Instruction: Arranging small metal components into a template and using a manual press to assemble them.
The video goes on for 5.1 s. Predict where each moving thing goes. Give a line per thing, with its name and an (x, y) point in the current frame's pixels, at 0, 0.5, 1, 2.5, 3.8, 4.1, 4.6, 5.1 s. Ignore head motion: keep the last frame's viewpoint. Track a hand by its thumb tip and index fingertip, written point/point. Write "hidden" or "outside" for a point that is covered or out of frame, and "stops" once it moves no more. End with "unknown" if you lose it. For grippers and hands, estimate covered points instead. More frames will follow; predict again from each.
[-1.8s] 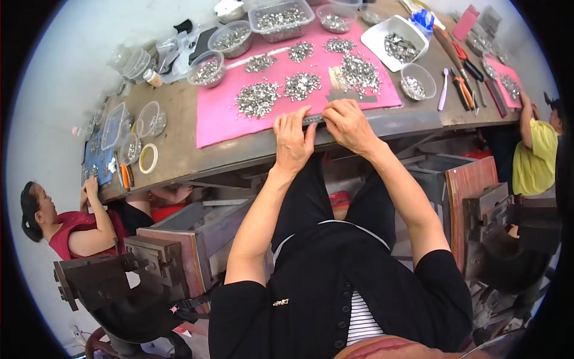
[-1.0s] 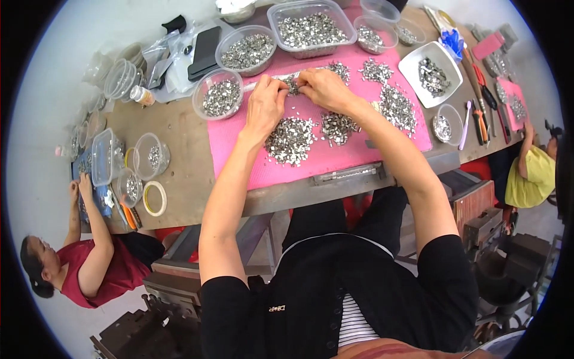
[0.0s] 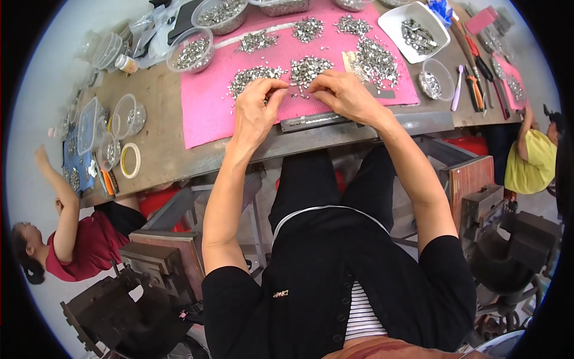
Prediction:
left hand: (285, 92)/(284, 86) (295, 98)/(293, 95) (289, 102)/(289, 99) (289, 95)/(288, 91) (310, 116)/(310, 112) (312, 120)/(310, 116) (314, 123)/(312, 116) (313, 126)/(312, 113)
right hand: (317, 94)/(314, 88) (323, 95)/(322, 91) (321, 108)/(323, 103) (314, 97)/(316, 92) (323, 117)/(324, 111) (325, 114)/(324, 111) (315, 91)/(319, 87) (329, 118)/(331, 113)

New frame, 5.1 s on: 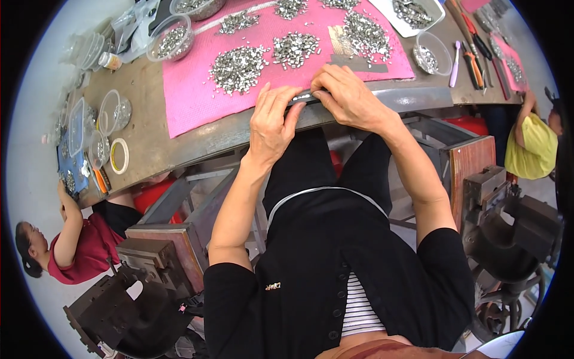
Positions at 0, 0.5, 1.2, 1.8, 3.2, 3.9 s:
dark steel template jig: (308, 97) (303, 99) (311, 99) (311, 99) (319, 94) (322, 93)
left hand: (300, 104)/(298, 90) (301, 105)/(298, 88) (248, 28)/(245, 22) (284, 74)/(282, 71) (305, 94)/(305, 90) (313, 100)/(311, 90)
right hand: (318, 95)/(318, 89) (318, 100)/(317, 94) (257, 21)/(255, 17) (314, 68)/(315, 61) (322, 73)/(325, 67) (325, 75)/(322, 68)

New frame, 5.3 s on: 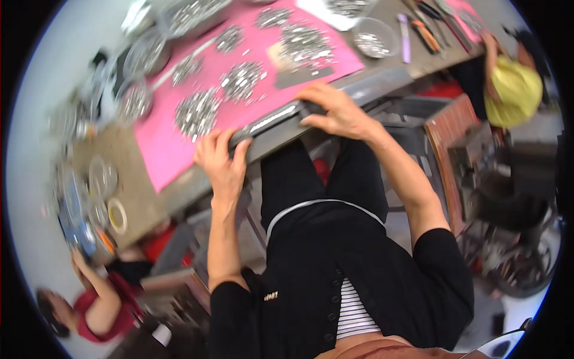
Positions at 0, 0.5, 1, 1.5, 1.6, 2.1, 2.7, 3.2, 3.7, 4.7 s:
dark steel template jig: (272, 120) (448, 129) (467, 147) (466, 149) (467, 149) (472, 153) (470, 150) (469, 149) (471, 157) (271, 116)
large iron press handwheel: (517, 259) (517, 259) (517, 259) (526, 248) (527, 247) (521, 252) (518, 253) (517, 257) (522, 246) (522, 246)
left hand: (247, 142)/(232, 130) (437, 107)/(443, 90) (478, 134)/(483, 131) (462, 175)/(474, 137) (462, 174)/(475, 137) (466, 176)/(480, 142) (470, 159)/(477, 136) (477, 124)/(489, 117) (467, 156)/(475, 150) (259, 126)/(254, 114)
right hand: (305, 123)/(296, 96) (457, 165)/(470, 159) (456, 156)/(470, 168) (500, 266)/(499, 272) (506, 270)/(504, 276) unknown

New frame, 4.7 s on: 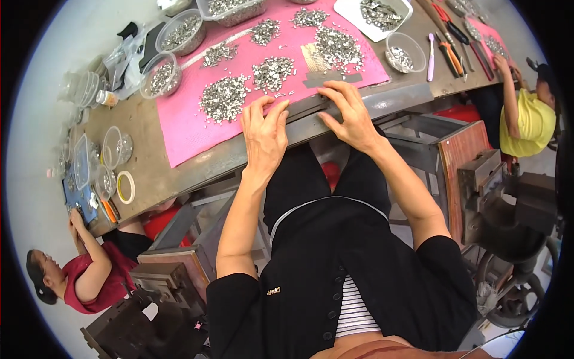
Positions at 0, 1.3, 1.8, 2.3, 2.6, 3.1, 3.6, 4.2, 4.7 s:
long flat steel bar: (296, 105) (235, 138) stops
pressed strip of metal links: hidden (310, 100) (378, 36) hidden hidden hidden hidden hidden hidden
left hand: (288, 116)/(286, 103) (288, 121)/(273, 100) (300, 104)/(298, 97) (322, 71)/(319, 67) (319, 66)/(318, 63) (338, 71)/(336, 66) (306, 84)/(305, 81) (302, 88)/(299, 84) (302, 106)/(299, 103)
right hand: (325, 112)/(323, 90) (316, 100)/(316, 95) (373, 39)/(375, 33) (344, 79)/(347, 76) (346, 79)/(349, 76) (346, 80)/(350, 77) (322, 100)/(323, 94) (346, 73)/(347, 69) (352, 72)/(356, 71)

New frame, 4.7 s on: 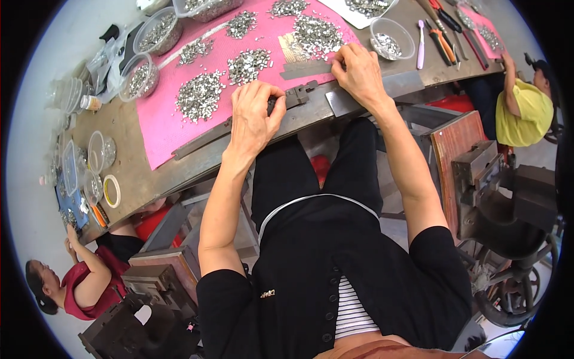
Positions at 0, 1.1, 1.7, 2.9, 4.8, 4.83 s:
dark steel template jig: (285, 100) (285, 100) (285, 100) (285, 100) (266, 109) (265, 109)
left hand: (281, 100)/(278, 96) (275, 97)/(269, 89) (213, 109)/(209, 105) (222, 113)/(220, 111) (226, 103)/(223, 97) (219, 103)/(216, 100)
right hand: (335, 61)/(339, 60) (297, 91)/(296, 85) (384, 42)/(383, 39) (331, 73)/(328, 68) (293, 93)/(294, 85) (293, 93)/(294, 85)

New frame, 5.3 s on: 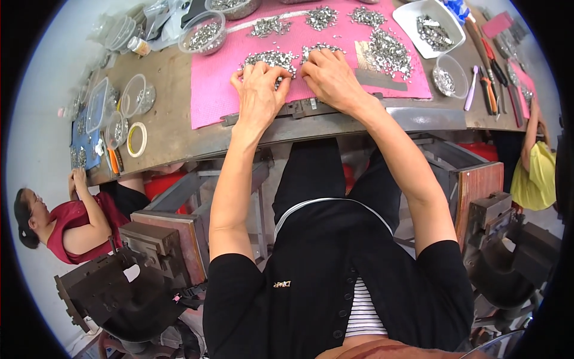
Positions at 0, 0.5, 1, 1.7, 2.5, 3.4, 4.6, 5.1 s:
left hand: (287, 81)/(287, 76) (292, 79)/(288, 74) (285, 82)/(286, 79) (287, 82)/(285, 79) (289, 83)/(289, 77) (308, 95)/(307, 91) (284, 84)/(285, 81) (285, 84)/(285, 80)
right hand: (306, 75)/(305, 72) (330, 99)/(331, 94) (317, 76)/(314, 71) (332, 100)/(335, 96) (303, 76)/(299, 72) (333, 87)/(332, 82) (315, 78)/(308, 75) (300, 72)/(298, 70)

